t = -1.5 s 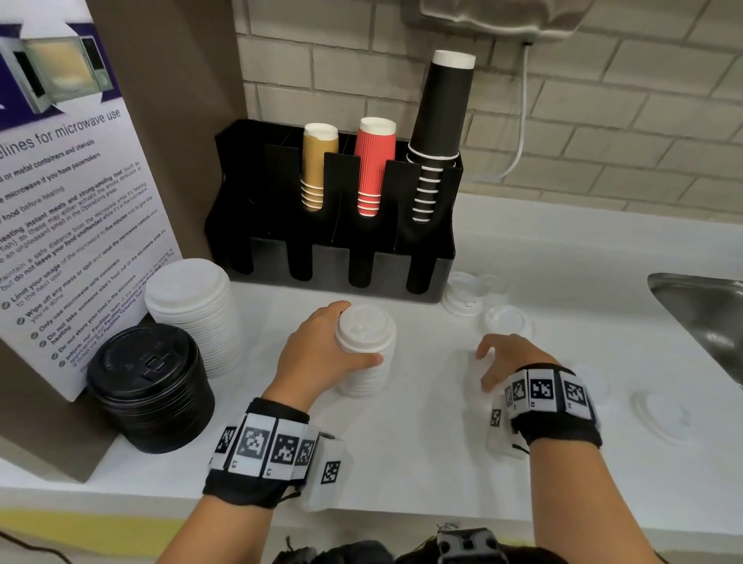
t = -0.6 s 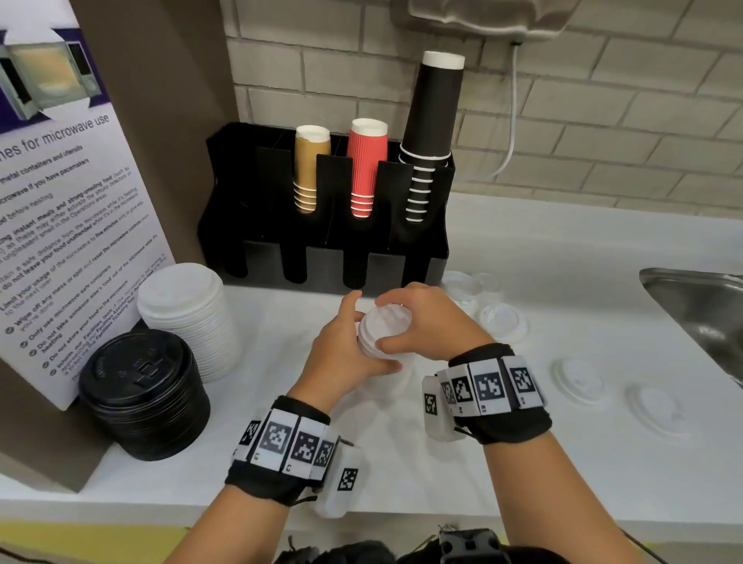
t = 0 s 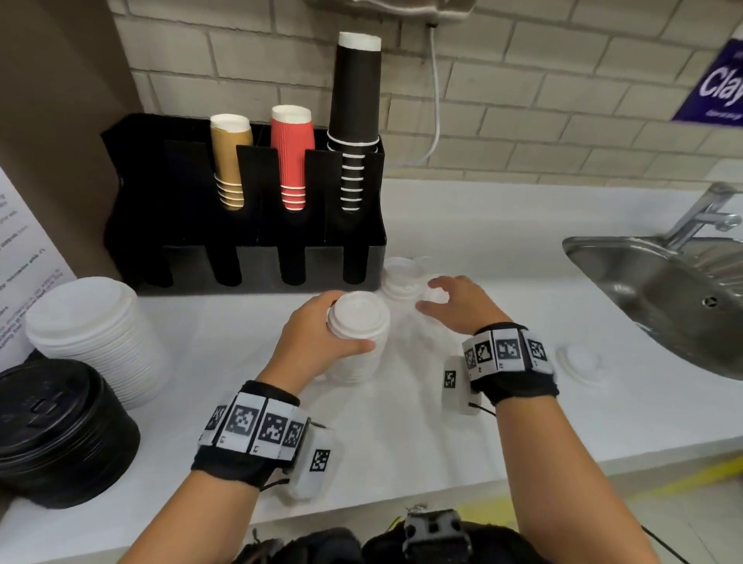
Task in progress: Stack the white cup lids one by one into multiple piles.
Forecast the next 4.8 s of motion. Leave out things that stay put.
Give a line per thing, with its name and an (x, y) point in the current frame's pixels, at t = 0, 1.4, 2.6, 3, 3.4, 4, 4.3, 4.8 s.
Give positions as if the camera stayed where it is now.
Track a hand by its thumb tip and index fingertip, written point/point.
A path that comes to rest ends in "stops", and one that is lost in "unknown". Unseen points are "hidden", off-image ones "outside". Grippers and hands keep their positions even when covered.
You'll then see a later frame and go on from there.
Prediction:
tall stack of small white lids: (356, 341) (366, 346) (371, 336) (372, 345) (373, 341) (369, 334) (367, 332) (365, 330)
small white cup lid: (584, 363) (584, 363) (478, 297) (382, 305) (375, 306) (365, 306) stops
small white cup lid: (447, 301) (447, 301) (447, 301) (447, 301) (447, 301) (439, 302) (434, 304) (414, 271)
left hand: (374, 344)/(354, 298) (385, 344)/(342, 273) (388, 342)/(362, 294) (392, 341)/(365, 296) (394, 340)/(363, 295) (387, 334)/(360, 292) stops
right hand: (417, 305)/(429, 283) (360, 326)/(357, 292) (469, 301)/(470, 275) (375, 313)/(371, 280) (365, 320)/(356, 285) (435, 315)/(434, 276) (433, 325)/(424, 283) (408, 294)/(409, 259)

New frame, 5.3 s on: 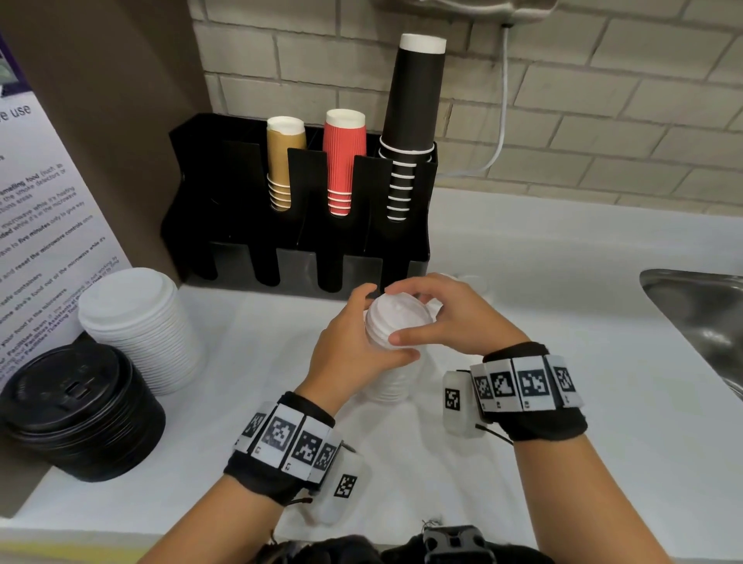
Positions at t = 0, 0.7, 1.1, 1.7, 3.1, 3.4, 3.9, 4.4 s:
small white cup lid: hidden (481, 330) (463, 274) (398, 312) (396, 314) hidden hidden hidden
small white cup lid: (444, 291) (444, 291) (444, 291) (444, 291) (461, 272) (423, 287) (397, 311) (399, 314)
left hand: (419, 353)/(378, 284) (418, 348)/(390, 295) (415, 350)/(390, 296) (420, 350)/(389, 293) (410, 341)/(385, 287) (414, 344)/(386, 288) (415, 347)/(381, 285) (416, 353)/(383, 287)
right hand: (391, 339)/(385, 291) (469, 348)/(484, 305) (438, 292)/(466, 255) (397, 342)/(400, 292) (449, 277)/(448, 259) (438, 272)/(429, 251) (393, 318)/(392, 294) (392, 332)/(388, 295)

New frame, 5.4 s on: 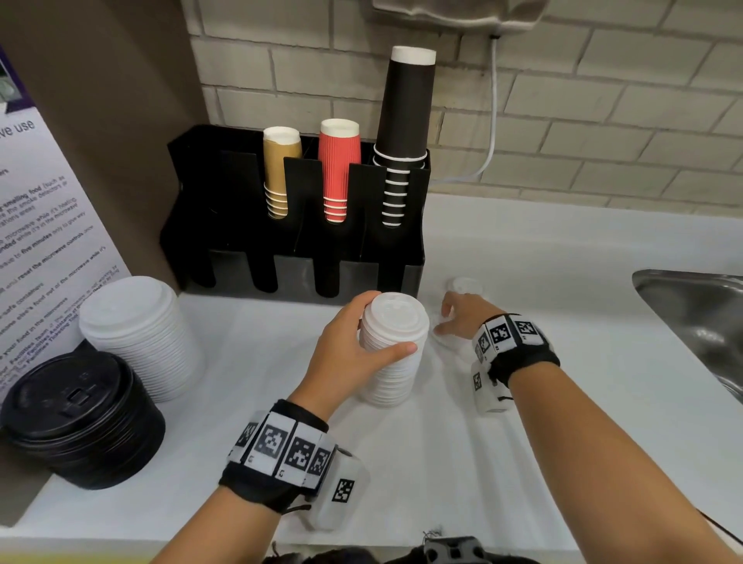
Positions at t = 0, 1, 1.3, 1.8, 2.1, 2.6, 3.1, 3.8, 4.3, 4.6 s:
tall stack of small white lids: (391, 351) (390, 355) (391, 354) (392, 347) (393, 347) (393, 349) (393, 352) (391, 348) (410, 313) (417, 310)
small white cup lid: (447, 323) (395, 312) (394, 313) (397, 309) (397, 309) (397, 309) hidden hidden hidden hidden
small white cup lid: (466, 287) (466, 287) (466, 287) (462, 296) (454, 307) (420, 288) (398, 306) (400, 305) (415, 271) (424, 270)
left hand: (413, 347)/(387, 298) (413, 348)/(364, 277) (416, 347)/(380, 282) (411, 343)/(385, 284) (413, 342)/(387, 285) (414, 339)/(388, 284) (414, 339)/(391, 289) (374, 315)/(364, 326) (387, 285)/(388, 310) (392, 286)/(394, 313)
right hand: (435, 329)/(446, 315) (381, 326)/(379, 287) (378, 332)/(380, 287) (459, 313)/(472, 292) (450, 319)/(468, 310) (421, 287)/(420, 270) (388, 315)/(387, 292) (394, 347)/(392, 296) (413, 306)/(423, 271) (419, 301)/(434, 269)

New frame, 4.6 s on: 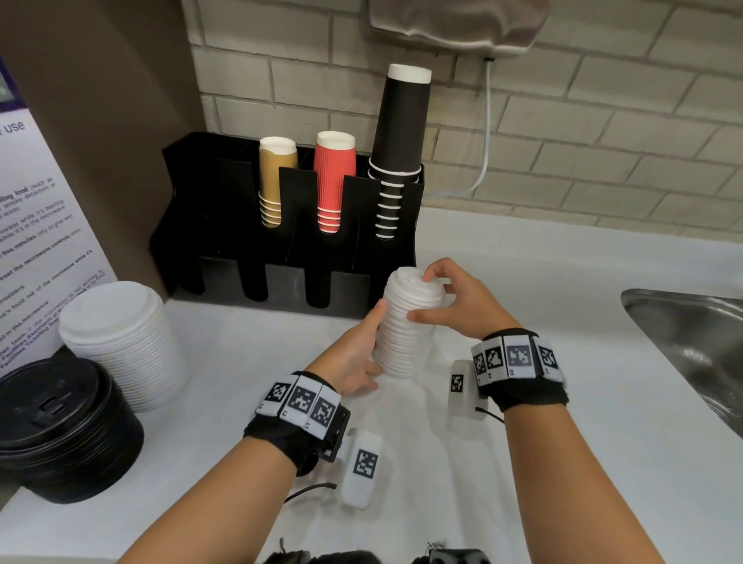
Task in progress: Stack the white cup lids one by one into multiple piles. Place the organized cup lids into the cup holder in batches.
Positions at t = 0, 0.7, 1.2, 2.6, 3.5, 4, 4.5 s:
tall stack of small white lids: (407, 323) (404, 323) (395, 321) (292, 303) stops
small batch of white lids: hidden hidden hidden (218, 297) (224, 296) (220, 223) hidden
left hand: (383, 299)/(385, 325) (324, 296)/(335, 309) (285, 288)/(306, 298) (242, 266)/(273, 268) (231, 264)/(278, 270) (244, 304)/(253, 311) (244, 312)/(260, 318)
right hand: (409, 315)/(425, 282) (399, 306)/(397, 265) (392, 294)/(401, 259) (234, 326)/(239, 258) (236, 335)/(232, 271) (244, 255)/(259, 207) (256, 289)/(258, 261)

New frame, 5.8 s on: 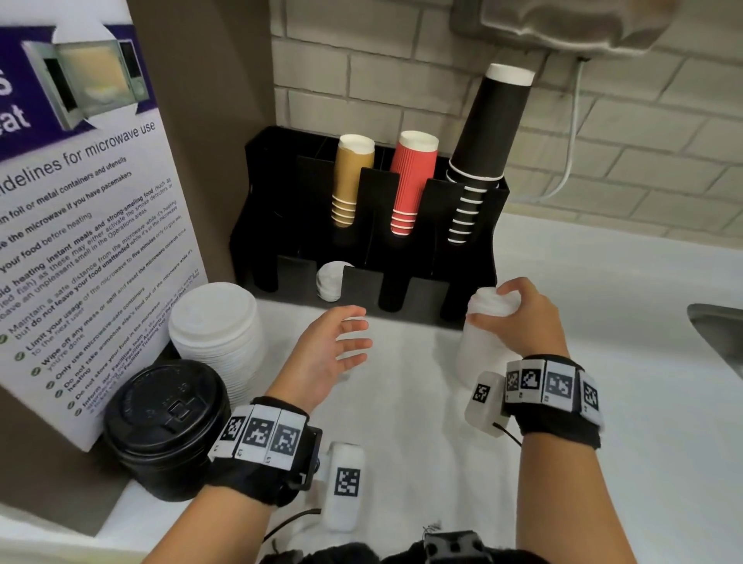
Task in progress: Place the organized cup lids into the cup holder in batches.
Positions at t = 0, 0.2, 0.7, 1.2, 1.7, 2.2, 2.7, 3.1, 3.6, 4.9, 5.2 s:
small batch of white lids: (493, 305) (493, 281) (382, 292) (385, 296) (389, 301) (396, 306) (398, 306) (391, 301) (371, 247) (325, 267) (324, 266)
left hand: (355, 309)/(366, 310) (366, 306)/(374, 304) (397, 319)/(370, 263) (403, 323)/(374, 265) (400, 330)/(376, 268) (402, 334)/(384, 274) (410, 344)/(388, 274) (408, 335)/(382, 264) (388, 317)/(350, 268) (368, 341)/(361, 335) (367, 338)/(360, 331)
right hand: (469, 313)/(497, 293) (464, 293)/(496, 271) (382, 281)/(374, 249) (390, 290)/(377, 260) (388, 303)/(383, 267) (396, 315)/(395, 273) (401, 321)/(401, 273) (394, 319)/(391, 267) (362, 264)/(364, 218) (328, 265)/(334, 260) (334, 261)/(341, 262)

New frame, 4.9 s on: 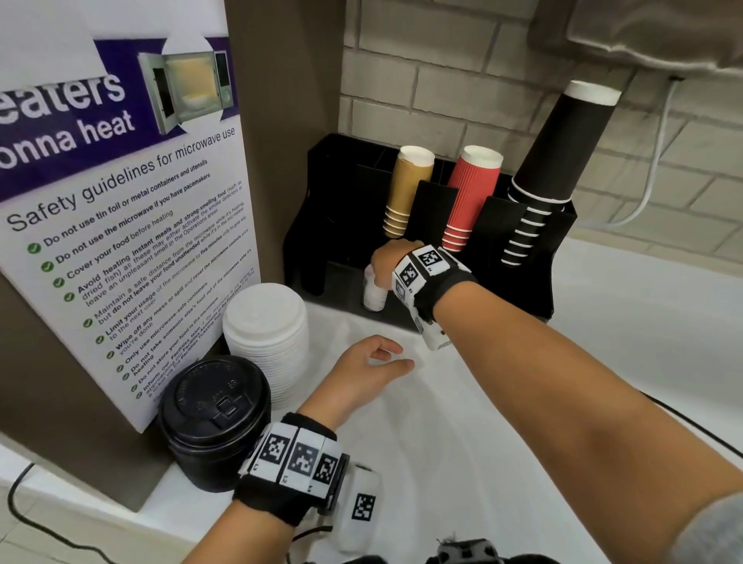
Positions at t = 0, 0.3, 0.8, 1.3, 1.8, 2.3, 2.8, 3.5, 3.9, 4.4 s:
small batch of white lids: (373, 277) (373, 276) (388, 285) stops
small batch of white lids: hidden hidden hidden (547, 353) (468, 319) (462, 328) (457, 322) (375, 256) (372, 269) (388, 269)
left hand: (411, 359)/(403, 350) (410, 355)/(402, 346) (408, 344)/(407, 338) (427, 354)/(427, 350) (477, 358)/(447, 282) (466, 367)/(444, 289) (463, 365)/(440, 283) (419, 360)/(414, 346) (415, 359)/(411, 345) (414, 354)/(410, 343)
right hand: (375, 275)/(381, 270) (382, 272)/(388, 273) (539, 329)/(547, 315) (519, 365)/(546, 336) (447, 320)/(450, 275) (451, 341)/(451, 291) (437, 347)/(449, 289) (377, 279)/(385, 233) (375, 291)/(378, 246) (437, 263)/(451, 240)

